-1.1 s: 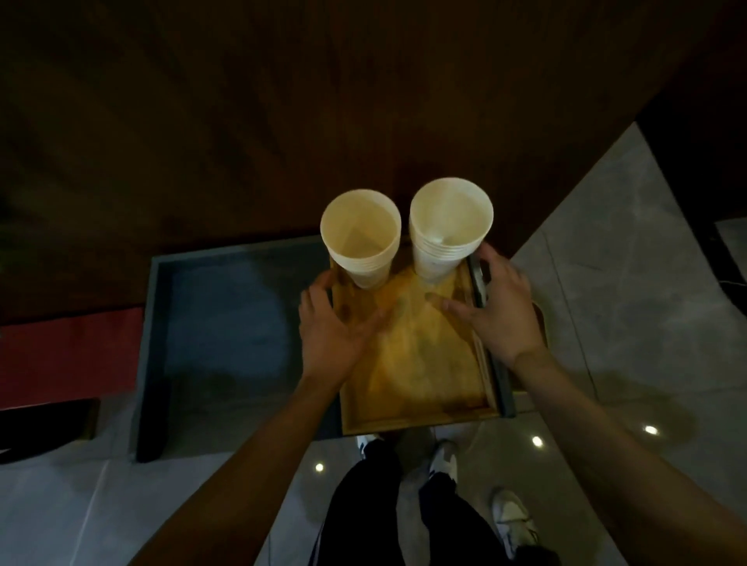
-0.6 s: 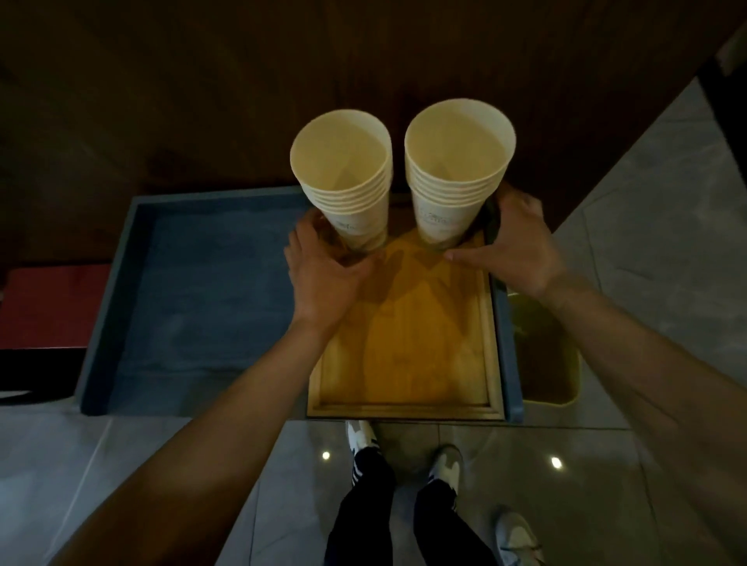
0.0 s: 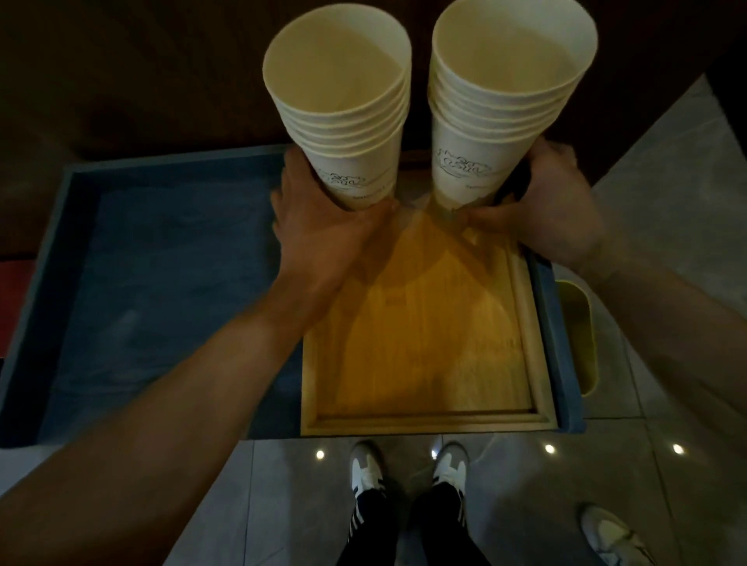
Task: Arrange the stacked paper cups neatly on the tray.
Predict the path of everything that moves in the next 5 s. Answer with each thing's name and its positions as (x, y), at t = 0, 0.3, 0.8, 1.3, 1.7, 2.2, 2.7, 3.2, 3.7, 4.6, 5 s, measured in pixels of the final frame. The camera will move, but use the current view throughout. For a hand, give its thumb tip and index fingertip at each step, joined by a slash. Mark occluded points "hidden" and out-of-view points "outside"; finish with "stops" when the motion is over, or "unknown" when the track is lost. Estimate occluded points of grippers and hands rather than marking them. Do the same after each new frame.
stack of white paper cups: (500, 103) (496, 107) (485, 113) (480, 108) (478, 111) (475, 115) (483, 109) (489, 112) (487, 112) (485, 103) (484, 102)
left hand: (399, 197)/(320, 136) (393, 200)/(333, 138) (385, 207)/(339, 138) (404, 193)/(328, 138) (382, 203)/(317, 131) (383, 209)/(301, 129) (390, 199)/(313, 131) (377, 216)/(319, 138) (391, 202)/(315, 133) (405, 192)/(315, 125) (382, 203)/(330, 131)
right hand: (456, 217)/(497, 123) (441, 213)/(501, 134) (431, 239)/(501, 131) (450, 212)/(468, 112) (429, 211)/(486, 129) (450, 235)/(522, 92) (448, 214)/(485, 114) (437, 223)/(510, 131) (446, 225)/(479, 127) (443, 222)/(497, 107) (436, 204)/(511, 113)

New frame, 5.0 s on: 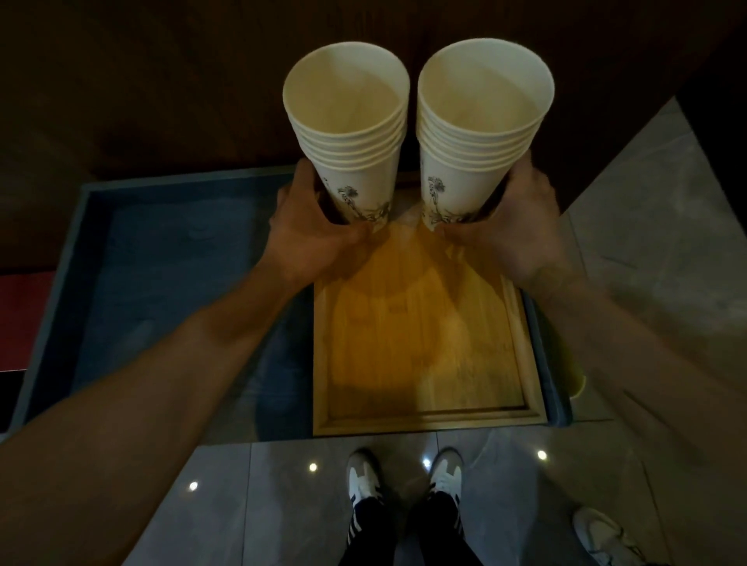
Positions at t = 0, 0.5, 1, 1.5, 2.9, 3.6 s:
stack of white paper cups: (350, 138) (349, 138) (344, 140) (333, 139) stops
stack of white paper cups: (476, 135) (476, 135) (479, 132) (497, 127) stops
left hand: (385, 222)/(336, 157) (393, 224)/(320, 157) (383, 229)/(325, 159) (371, 227)/(320, 162) (370, 226)/(321, 171) (371, 230)/(325, 170)
right hand: (433, 222)/(498, 142) (440, 234)/(494, 137) (439, 225)/(480, 147) (462, 225)/(480, 154) (449, 220)/(492, 144) (454, 230)/(507, 140)

